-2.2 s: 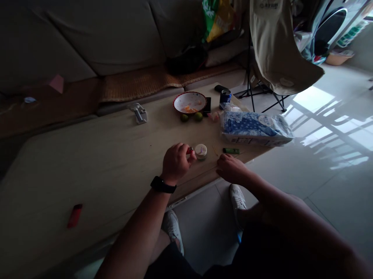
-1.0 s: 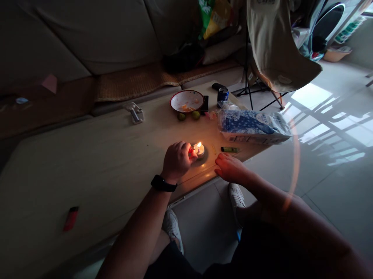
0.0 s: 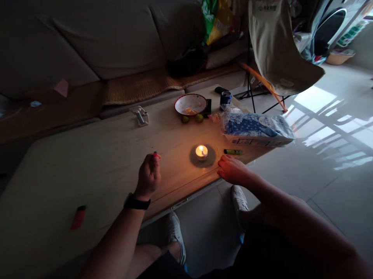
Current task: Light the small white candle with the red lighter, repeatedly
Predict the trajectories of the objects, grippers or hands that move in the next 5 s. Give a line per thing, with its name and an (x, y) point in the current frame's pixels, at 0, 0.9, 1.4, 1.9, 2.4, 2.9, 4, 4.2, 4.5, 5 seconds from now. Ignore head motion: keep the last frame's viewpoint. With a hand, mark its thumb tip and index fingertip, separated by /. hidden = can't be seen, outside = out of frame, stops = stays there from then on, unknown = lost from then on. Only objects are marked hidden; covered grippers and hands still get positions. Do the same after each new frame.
red lighter with metal top: (156, 157) (162, 159) (164, 159) (186, 156) (193, 152) (193, 153) (160, 156) (162, 156) (163, 156) (165, 157)
left hand: (156, 158)/(160, 159) (163, 159)/(164, 162) (167, 161)/(167, 161) (189, 155)/(186, 158) (196, 154)/(193, 155) (197, 154)/(194, 155) (163, 156)/(164, 162) (164, 156)/(165, 162) (165, 156)/(167, 160) (167, 157)/(169, 161)

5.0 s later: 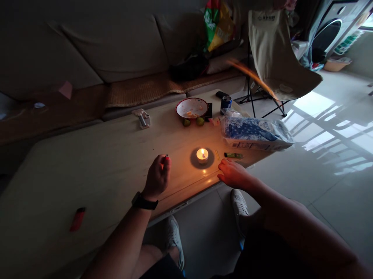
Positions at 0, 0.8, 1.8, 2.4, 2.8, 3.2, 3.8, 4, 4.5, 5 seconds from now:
red lighter with metal top: (167, 160) (176, 159) (196, 154) (193, 154) (184, 152) (168, 156) (169, 157) stops
left hand: (169, 159)/(170, 163) (180, 160)/(178, 162) (200, 155)/(195, 157) (197, 155)/(194, 157) (188, 155)/(187, 154) (172, 158)/(170, 161) (175, 159)/(172, 158) stops

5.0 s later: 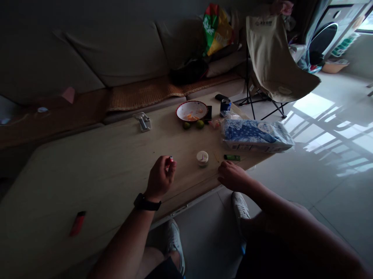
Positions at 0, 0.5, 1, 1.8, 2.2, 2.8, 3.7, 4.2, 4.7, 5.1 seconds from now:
red lighter with metal top: (171, 161) (175, 161) (191, 158) (196, 158) (196, 158) (188, 154) (172, 161) (173, 161) (174, 161) (182, 160)
left hand: (175, 163)/(172, 162) (179, 161)/(177, 163) (194, 158)/(190, 161) (201, 158)/(196, 160) (199, 160)/(195, 160) (192, 157)/(190, 157) (172, 163)/(175, 164) (173, 163)/(176, 164) (174, 163)/(176, 164) (186, 161)/(184, 163)

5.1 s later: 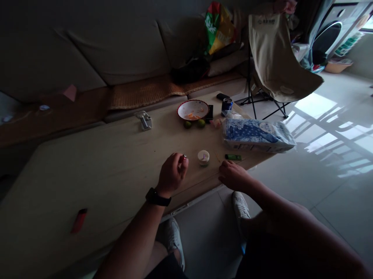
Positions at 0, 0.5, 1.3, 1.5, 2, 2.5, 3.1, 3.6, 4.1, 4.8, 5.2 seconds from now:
red lighter with metal top: (183, 159) (193, 157) (198, 157) (198, 157) (196, 158) (194, 156) (195, 159) (197, 157) (196, 157) (167, 159) (166, 160)
left hand: (187, 160)/(185, 162) (196, 158)/(193, 161) (198, 158)/(196, 160) (199, 158)/(197, 160) (197, 159)/(196, 161) (196, 160)/(195, 160) (198, 159)/(195, 162) (200, 158)/(196, 161) (199, 158)/(196, 160) (170, 161)/(169, 163) (169, 161)/(168, 164)

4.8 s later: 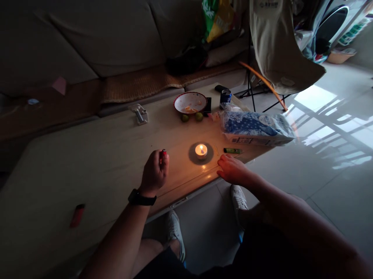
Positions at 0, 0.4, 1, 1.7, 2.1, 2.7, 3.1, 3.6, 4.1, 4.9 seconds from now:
red lighter with metal top: (164, 153) (163, 154) (164, 155) (175, 155) (186, 154) (195, 151) (195, 151) (175, 148) (160, 157) (167, 156)
left hand: (166, 155)/(166, 158) (166, 156)/(165, 159) (166, 157)/(166, 158) (179, 156)/(175, 159) (189, 154)/(186, 158) (199, 150)/(195, 153) (201, 153)/(194, 154) (177, 149)/(178, 152) (161, 158)/(163, 162) (170, 157)/(169, 162)

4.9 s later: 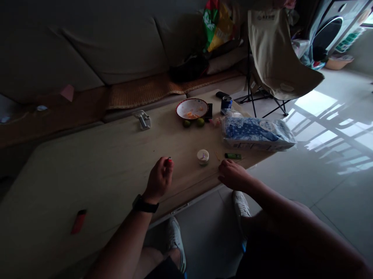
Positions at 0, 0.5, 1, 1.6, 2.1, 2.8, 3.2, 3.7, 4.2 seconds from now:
red lighter with metal top: (169, 161) (186, 158) (193, 156) (197, 156) (193, 155) (170, 156) (170, 157) (172, 158) (176, 159)
left hand: (172, 163)/(171, 167) (188, 158)/(186, 161) (195, 157)/(193, 159) (198, 158)/(196, 159) (197, 155)/(194, 158) (172, 158)/(172, 158) (173, 159)/(173, 160) (174, 160)/(174, 160) (180, 160)/(177, 161)

